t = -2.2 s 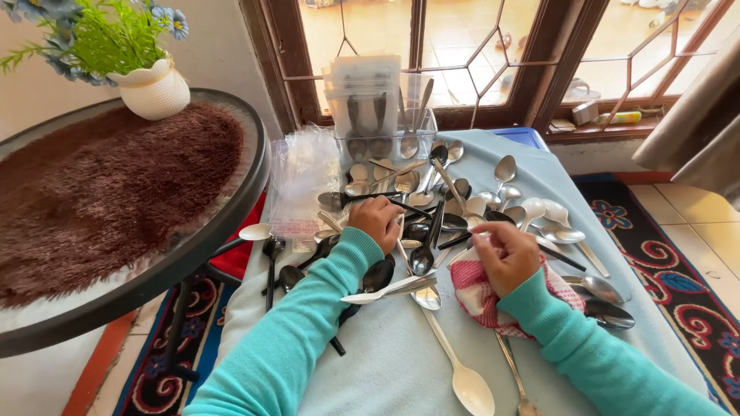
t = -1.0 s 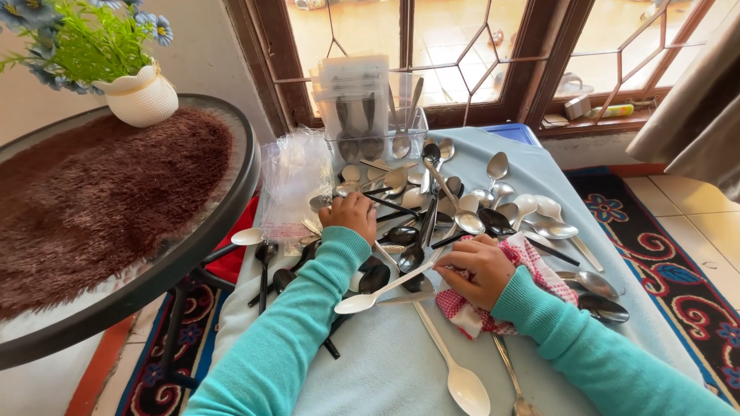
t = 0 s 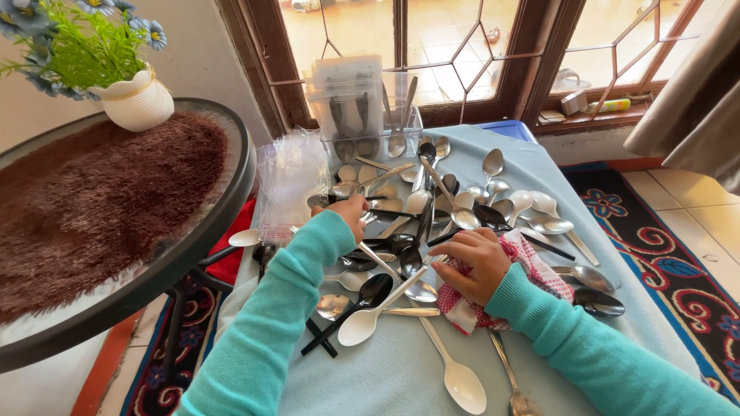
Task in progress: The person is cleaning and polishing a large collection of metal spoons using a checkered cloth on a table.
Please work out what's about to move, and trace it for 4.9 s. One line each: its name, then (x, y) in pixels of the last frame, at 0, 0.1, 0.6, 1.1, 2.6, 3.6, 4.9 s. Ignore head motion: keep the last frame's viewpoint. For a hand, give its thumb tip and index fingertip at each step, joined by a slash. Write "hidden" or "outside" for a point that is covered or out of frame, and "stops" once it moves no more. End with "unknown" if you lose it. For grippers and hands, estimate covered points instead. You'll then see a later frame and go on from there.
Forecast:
red and white checkered cloth: (495, 282) (495, 282) (469, 291) (456, 271) (466, 221) (478, 237) (483, 235)
pair of metal spoons: (379, 185) (384, 194) (380, 146) (378, 151) (444, 253) (456, 259) hidden
left hand: (363, 223)/(364, 213) (365, 213)/(371, 197) (370, 179)/(374, 162) (389, 183)/(371, 158) (447, 249)/(453, 230) (453, 283)/(472, 257) (467, 291)/(468, 292)
right hand: (434, 264)/(432, 254) (434, 264)/(432, 254) (450, 248)/(448, 239) (456, 250)/(453, 220) (491, 227)/(519, 178) (491, 221)/(485, 196) (454, 258)/(451, 244)

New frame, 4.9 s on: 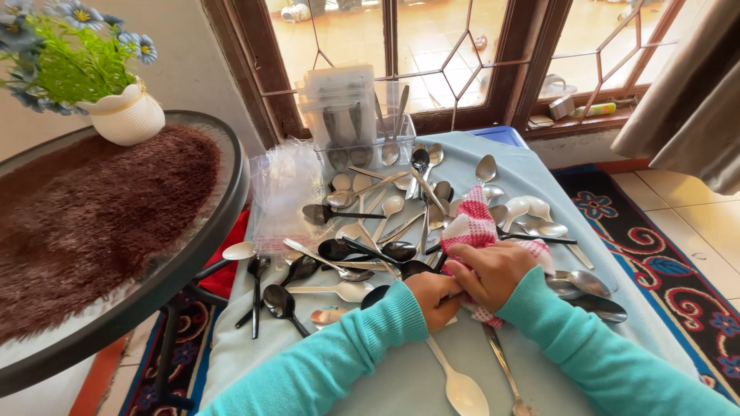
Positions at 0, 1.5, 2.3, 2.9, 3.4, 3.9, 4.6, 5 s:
red and white checkered cloth: (480, 240) (475, 230) (499, 218) (484, 231) (474, 232) (476, 234) (472, 233) (478, 245)
pair of metal spoons: hidden hidden (458, 263) hidden hidden hidden hidden (468, 286)
left hand: (466, 297)/(467, 298) (458, 276)/(472, 276) (443, 266)/(460, 247) (448, 287)/(469, 258) (448, 291)/(471, 259) (451, 296)/(473, 262) stops
right hand: (452, 264)/(448, 250) (459, 269)/(447, 246) (487, 259)/(478, 248) (480, 261)/(466, 246) (453, 283)/(443, 269) (449, 291)/(451, 286) (450, 281)/(443, 274) (493, 221)/(484, 224)

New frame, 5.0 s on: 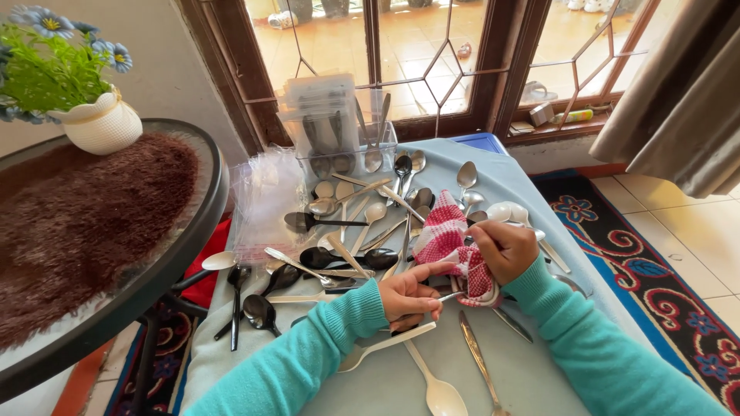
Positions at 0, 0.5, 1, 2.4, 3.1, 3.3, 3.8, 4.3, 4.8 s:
red and white checkered cloth: (460, 252) (480, 244) (469, 262) (490, 252) (486, 243) (489, 240) (487, 253) (479, 275) (479, 276)
pair of metal spoons: (451, 294) (456, 282) (455, 292) (439, 250) (435, 278) (435, 285) (441, 286) (446, 288) (448, 284)
left hand: (434, 306)/(455, 267) (439, 303)/(453, 256) (437, 303)/(455, 266) (418, 268)/(430, 253) (433, 288)/(447, 279) (433, 292)/(449, 282) (442, 299)/(445, 300) (436, 296)/(450, 284) (435, 294)/(447, 282)
right hand: (475, 228)/(467, 231) (525, 204)/(504, 206) (498, 219)/(469, 220) (545, 207)/(511, 214) (436, 296)/(430, 286) (440, 277)/(430, 262) (425, 290)/(405, 256) (469, 262)/(460, 244) (503, 230)/(497, 214)

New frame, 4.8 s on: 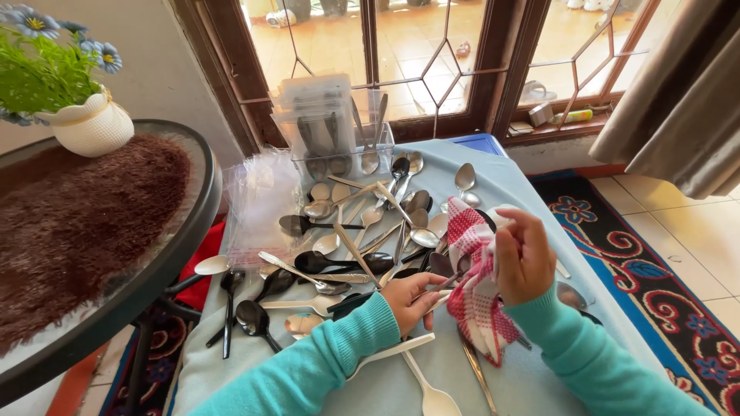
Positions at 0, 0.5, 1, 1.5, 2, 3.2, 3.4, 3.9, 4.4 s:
red and white checkered cloth: (480, 277) (475, 249) (479, 247) (487, 249) (490, 252) (490, 248) (493, 248) (491, 278) (494, 278)
pair of metal spoons: (449, 284) hidden hidden hidden hidden (450, 313) (454, 310) (465, 296) (446, 249)
left hand: (435, 295)/(447, 283) (437, 289)/(441, 291) (441, 301)/(450, 295) (448, 303)/(452, 313) (448, 311)/(469, 299) (446, 308)/(458, 310) (446, 312)/(466, 294) (443, 309)/(464, 297) (419, 278)/(431, 257)
right hand: (504, 231)/(498, 214) (428, 287)/(421, 247) (420, 306)/(410, 257) (432, 281)/(436, 264) (448, 262)/(452, 268) (439, 276)/(444, 269) (452, 262)/(460, 265) (487, 234)/(484, 254) (514, 222)/(502, 209)

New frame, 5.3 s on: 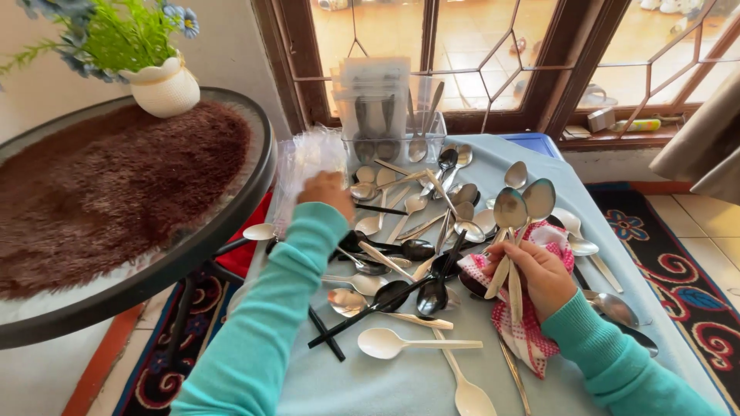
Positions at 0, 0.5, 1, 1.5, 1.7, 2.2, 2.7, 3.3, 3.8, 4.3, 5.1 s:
pair of metal spoons: (516, 237) (512, 233) (509, 234) (493, 241) (489, 246) (499, 241) (464, 269) (467, 263) (482, 247) (484, 256) (477, 245)
clear plastic zip bag: (312, 179) (314, 169) (313, 164) (448, 220) (452, 236) (453, 260) (452, 220) (453, 219) (469, 223) (463, 229) (460, 224)
left hand: (350, 194)/(340, 189) (318, 196)/(317, 185) (323, 181)/(322, 155) (448, 243)/(420, 210) (450, 251)/(419, 212) (454, 263)/(470, 258) (427, 223)/(436, 213) (421, 221)/(429, 208) (483, 272)/(488, 262) (475, 270)/(480, 271) (453, 248)/(452, 270)
right hand: (509, 249)/(491, 254) (507, 246)/(489, 251) (503, 246)/(484, 252) (487, 260)/(470, 272) (481, 262)/(466, 271) (492, 257)/(478, 274) (471, 286)/(462, 304) (475, 268)/(464, 287) (487, 257)/(480, 284) (510, 247)/(472, 277) (540, 246)/(494, 247)

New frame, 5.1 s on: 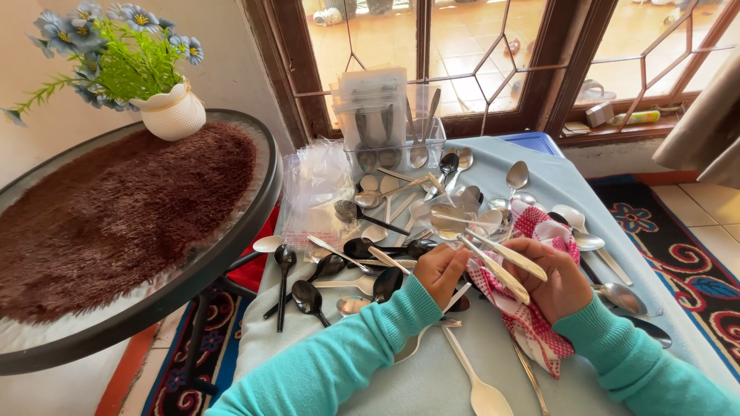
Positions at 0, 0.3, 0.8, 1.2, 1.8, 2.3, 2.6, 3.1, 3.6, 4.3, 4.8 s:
pair of metal spoons: (486, 246) (472, 242) (467, 234) (472, 240) (490, 270) (514, 309) (463, 241) (465, 239) (462, 232) (496, 219) (477, 240)
clear plastic zip bag: (467, 226) (465, 226) (469, 229) (476, 233) (503, 200) (540, 239) (471, 200) (452, 193) (455, 195) (485, 171) (473, 190)
left hand: (462, 251)/(463, 273) (458, 245)/(465, 272) (454, 245)/(469, 265) (464, 255)/(458, 285) (411, 221)/(406, 206) (501, 327)/(519, 316) (465, 248)/(462, 237) (457, 239)/(464, 230) (465, 240)/(461, 235) (472, 259)/(468, 224) (475, 268)/(481, 243)
right hand: (549, 243)/(503, 247) (556, 243)/(511, 238) (524, 256)/(496, 256) (498, 271)/(491, 272) (523, 164)/(508, 182) (580, 154)/(586, 182) (504, 164)/(490, 161) (461, 202)/(462, 196) (460, 190)/(465, 185) (491, 178)/(506, 179) (488, 187)/(506, 187)

